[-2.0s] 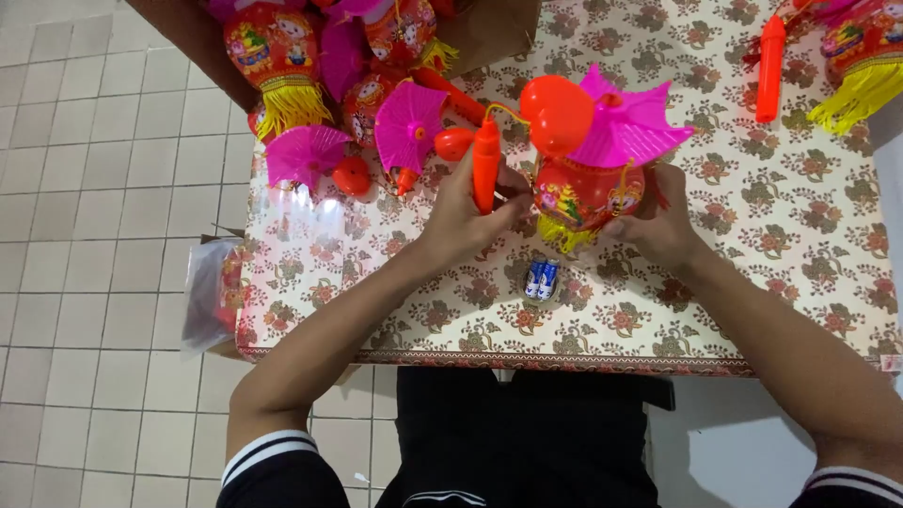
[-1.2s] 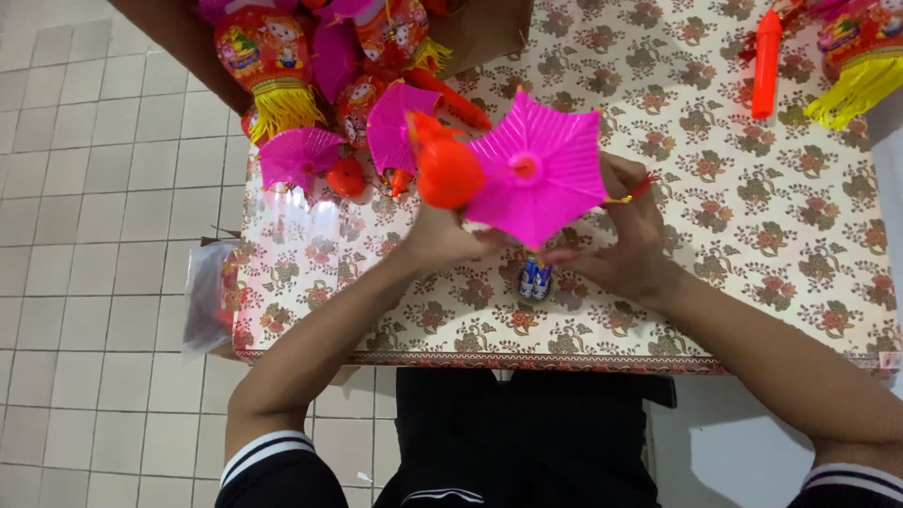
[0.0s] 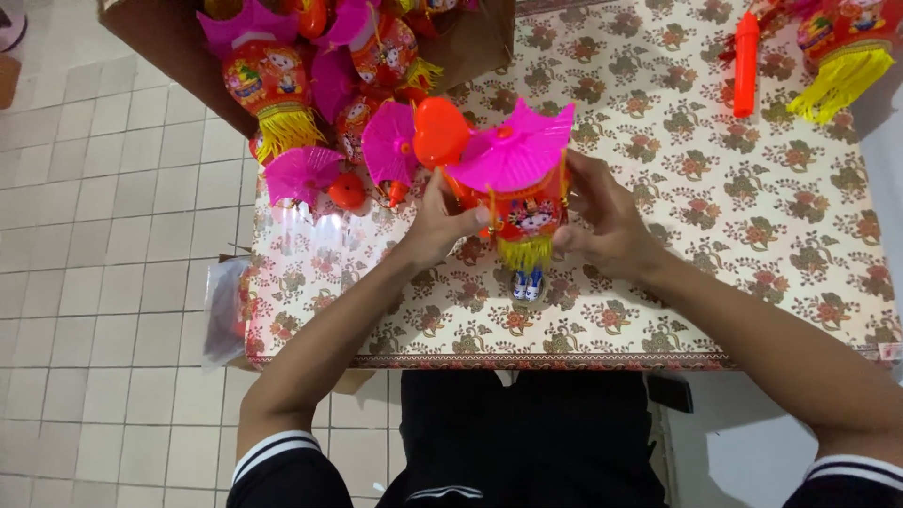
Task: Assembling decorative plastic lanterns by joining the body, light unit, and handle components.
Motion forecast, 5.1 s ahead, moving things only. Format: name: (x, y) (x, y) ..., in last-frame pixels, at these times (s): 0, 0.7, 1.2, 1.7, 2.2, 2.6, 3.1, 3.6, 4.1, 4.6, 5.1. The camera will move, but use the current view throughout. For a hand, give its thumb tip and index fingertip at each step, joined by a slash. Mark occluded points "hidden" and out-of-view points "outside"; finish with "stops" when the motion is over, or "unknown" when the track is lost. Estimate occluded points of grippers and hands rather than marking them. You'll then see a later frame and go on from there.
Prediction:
red lantern with pink roof and yellow tassel: (514, 183) (571, 156) (571, 159) (572, 153) (629, 106) (805, 123) (755, 55) (763, 37) (750, 34) (769, 40) (769, 40)
orange lantern handle stick: (449, 181) (460, 168) (458, 160) (464, 161) (547, 145) (679, 155) (695, 106) (696, 76) (681, 64) (687, 71) (687, 71)
red lantern with pink roof and yellow tassel: (372, 131) (372, 131) (372, 131) (372, 131) (372, 131) (372, 131) (372, 131) (372, 131) (372, 131) (372, 131) (401, 147)
orange lantern handle stick: (423, 102) (423, 102) (423, 102) (423, 102) (423, 102) (423, 102) (423, 102) (423, 102) (423, 102) (423, 102) (457, 128)
orange handle cap: (470, 130) (470, 130) (470, 130) (470, 130) (470, 130) (470, 130) (470, 130) (470, 130) (470, 130) (470, 130) (498, 140)
left hand: (488, 217)/(475, 159) (471, 155)/(476, 134) (455, 155)/(469, 125) (470, 163)/(458, 113) (564, 126)/(563, 116) (716, 135)/(685, 118) (721, 88)/(710, 78) (723, 81)/(725, 38) (701, 111)/(691, 108) (456, 184)/(457, 166) (399, 186)/(364, 129)
right hand: (546, 242)/(549, 153) (606, 167)/(592, 134) (599, 161)/(587, 130) (600, 155)/(590, 125) (624, 118)/(671, 82) (832, 90)/(895, 103) (742, 66)/(818, 29) (750, 59)/(831, 7) (750, 57)/(804, 10) (480, 180)/(479, 140) (450, 170)/(451, 140)

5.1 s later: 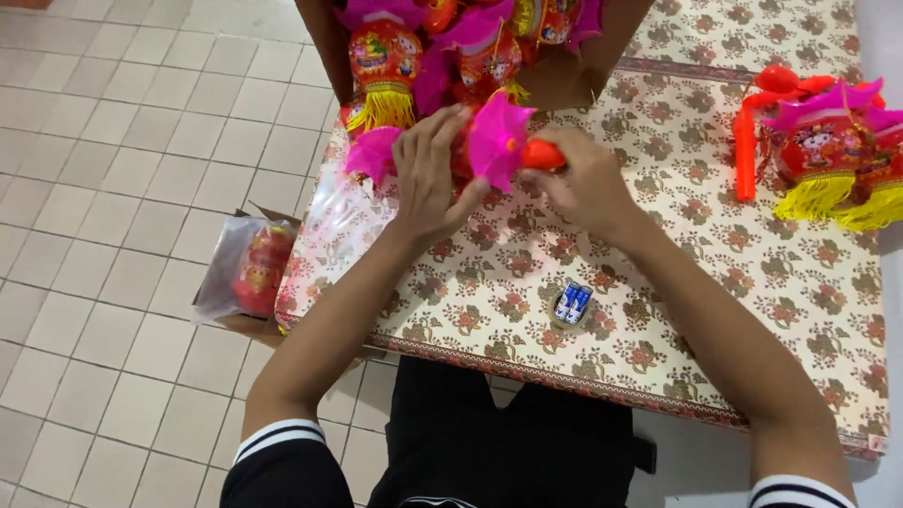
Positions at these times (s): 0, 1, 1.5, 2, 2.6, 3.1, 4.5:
red lantern with pink roof and yellow tassel: (480, 141) (675, 76) (637, 102) (641, 110) stops
orange lantern handle stick: (533, 147) (572, 200) (550, 212) (545, 227) (549, 228) stops
orange handle cap: (560, 160) (606, 191) (580, 207) (576, 220) (583, 221) (588, 223) (591, 218)
left hand: (485, 172)/(469, 113) (598, 230)/(607, 186) (555, 219)/(549, 204) (552, 231)/(543, 216) (562, 228)/(568, 204) stops
right hand: (520, 172)/(529, 146) (699, 130)/(681, 122) (630, 161)/(632, 154) (641, 168)/(654, 168) (574, 220)/(581, 199) (572, 230)/(583, 211) (579, 224)/(586, 206)

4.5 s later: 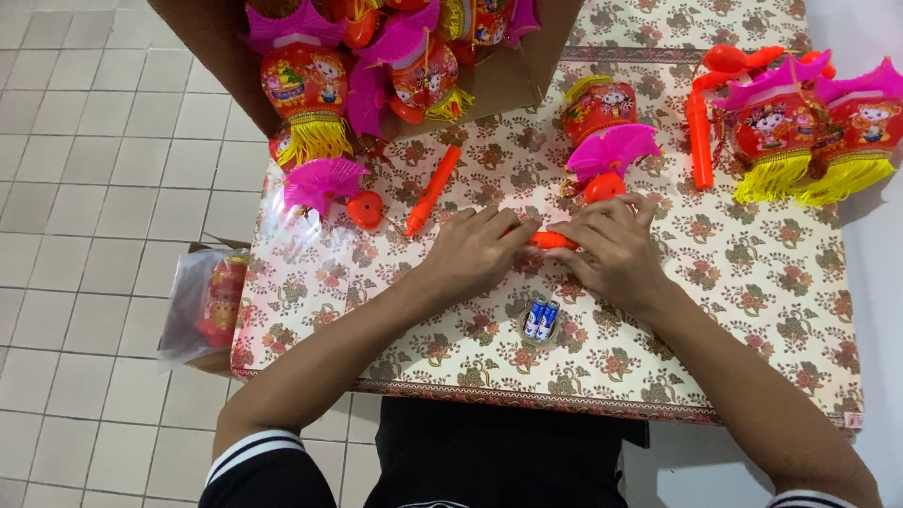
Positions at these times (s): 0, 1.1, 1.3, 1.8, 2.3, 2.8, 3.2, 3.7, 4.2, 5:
orange lantern handle stick: (528, 240) (520, 246) (521, 247) (521, 246) (522, 245) (518, 248) (509, 221) (506, 213) (514, 225) (524, 246)
pair of blue and white batteries: (540, 319) (540, 319) (540, 319) (540, 319) (540, 319) (540, 319) (540, 319) (539, 312) (562, 268) (566, 244)
left hand: (532, 248)/(534, 226) (544, 259)/(539, 225) (532, 263)/(533, 233) (526, 248)/(531, 228) (520, 250)/(517, 237) (537, 266)/(524, 243) (527, 232)/(522, 213) (522, 227)/(525, 202) (530, 242)/(534, 214) (544, 264)/(545, 238)
right hand: (551, 249)/(557, 228) (543, 256)/(550, 235) (546, 254)/(553, 235) (544, 254)/(548, 235) (546, 253)/(548, 234) (549, 250)/(549, 244) (545, 253)/(552, 238) (529, 334)/(526, 296) (552, 280)/(558, 259) (580, 242)/(581, 220)

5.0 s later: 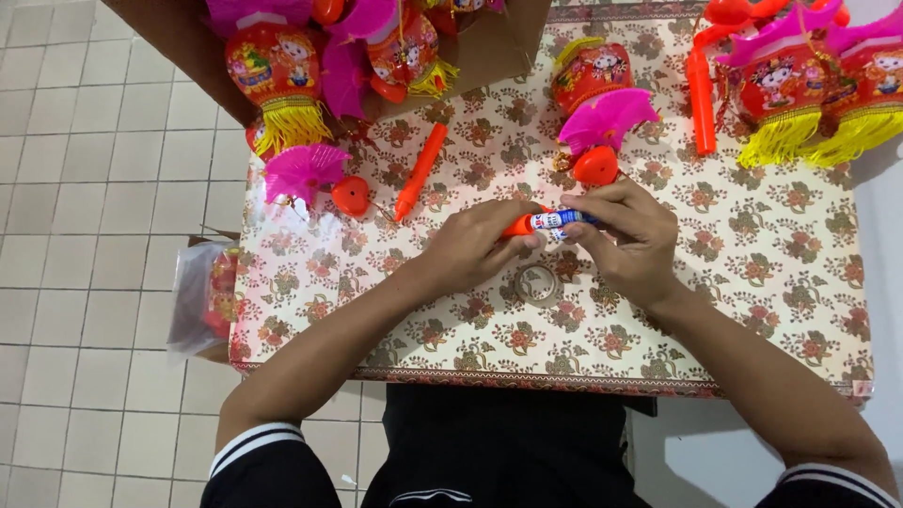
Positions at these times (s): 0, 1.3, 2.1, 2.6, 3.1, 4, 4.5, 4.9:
orange lantern handle stick: (514, 226) (524, 251) (518, 279) (506, 230) (514, 220) (523, 219) stops
pair of blue and white batteries: (557, 222) (564, 248) hidden hidden hidden hidden hidden hidden
left hand: (534, 244)/(536, 216) (546, 273)/(544, 246) (546, 311)/(537, 278) (533, 244)/(513, 235) (526, 243)/(520, 220) (524, 236)/(522, 205) (526, 236)/(530, 200) (522, 225)/(525, 206)
right hand: (569, 220)/(570, 196) (561, 265)/(583, 246) (532, 288)/(536, 225) (541, 230)/(543, 204) (550, 226)/(547, 208) stops

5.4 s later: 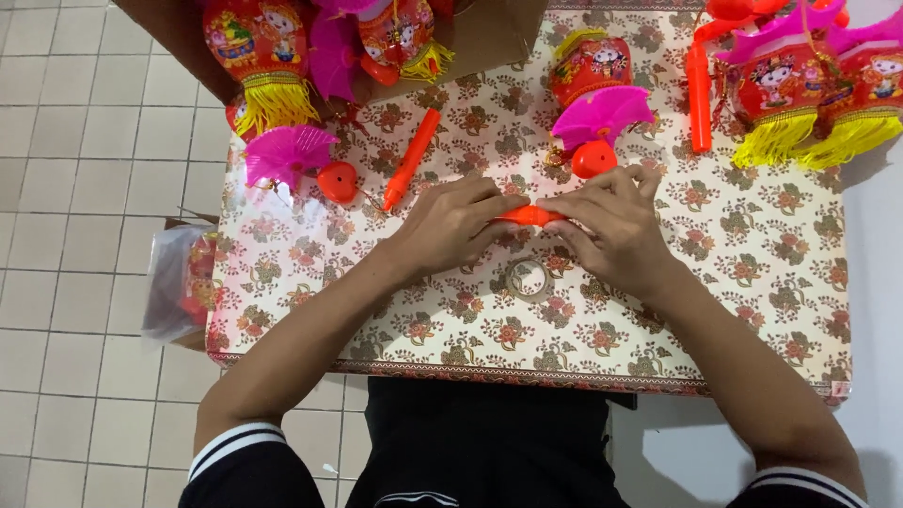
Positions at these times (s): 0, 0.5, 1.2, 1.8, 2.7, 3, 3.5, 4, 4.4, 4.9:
red lantern with pink roof and yellow tassel: (594, 82) (594, 82) (594, 82) (594, 82) (594, 82) (594, 82) (594, 82) (554, 192) (542, 235) (555, 190)
orange lantern handle stick: (512, 214) (517, 214) (511, 223) (513, 222) (514, 223) (520, 232) (521, 237) (482, 187) (451, 154) (420, 138)
orange handle cap: (546, 216) (544, 215) (540, 217) (546, 211) (545, 223) (551, 218) (550, 233) (502, 175) (443, 107) (402, 88)
left hand: (519, 224)/(524, 204) (515, 218)/(521, 211) (511, 209)/(498, 230) (512, 215)/(505, 249) (521, 238)/(503, 215) (516, 222)/(510, 248) (528, 258)/(517, 228) (458, 205)/(495, 168) (453, 161)/(459, 113) (420, 143)/(414, 106)
right hand: (548, 222)/(546, 205) (549, 224)/(547, 210) (538, 229)/(538, 209) (543, 221)/(542, 203) (546, 213)/(540, 191) (540, 221)/(538, 190) (552, 224)/(537, 209) (612, 173)/(608, 115) (589, 248)/(555, 170) (546, 265)/(582, 144)

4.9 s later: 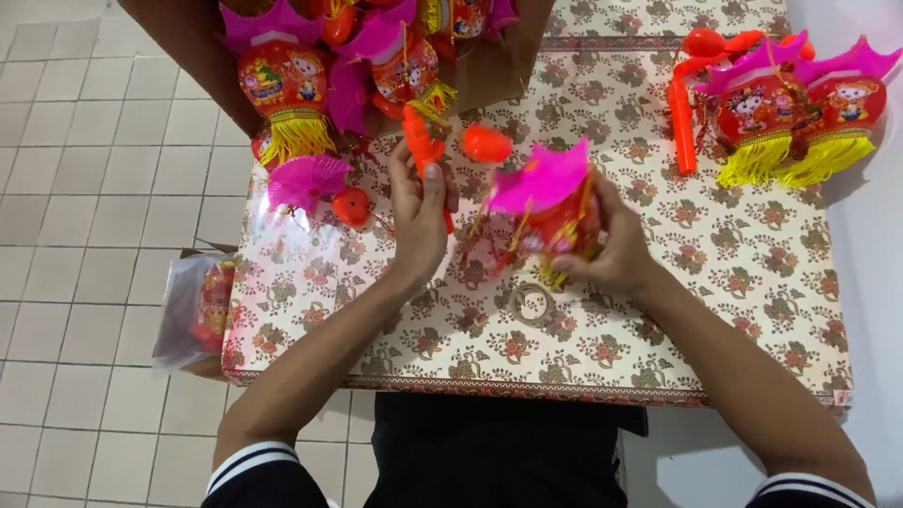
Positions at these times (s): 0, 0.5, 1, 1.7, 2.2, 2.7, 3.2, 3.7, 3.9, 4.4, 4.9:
red lantern with pink roof and yellow tassel: (552, 207) (586, 180) (589, 172) (581, 165) (587, 148) (534, 116) stops
orange lantern handle stick: (427, 164) (476, 180) (479, 181) (475, 182) (499, 219) (503, 230) (519, 240) (521, 239) (513, 229) (519, 233) (519, 237)
orange handle cap: (412, 120) (495, 151) (492, 150) (490, 152) (529, 208) (530, 225) (537, 236) stops
left hand: (428, 167)/(422, 135) (472, 185)/(494, 165) (473, 190)/(491, 162) (481, 195)/(485, 164) (509, 231)/(502, 208) (511, 253)/(497, 226) (517, 256)/(515, 236) (516, 256)/(514, 232) (522, 246)/(525, 217) (523, 249)/(517, 224) (518, 251)/(516, 228)
right hand: (546, 277)/(575, 166) (569, 232)/(611, 157) (554, 222)/(621, 143) (550, 215)/(614, 138) (572, 185)/(612, 117) (580, 186)/(573, 164) (530, 247)/(534, 227) (531, 248)/(536, 229) (535, 241)/(539, 220) stops

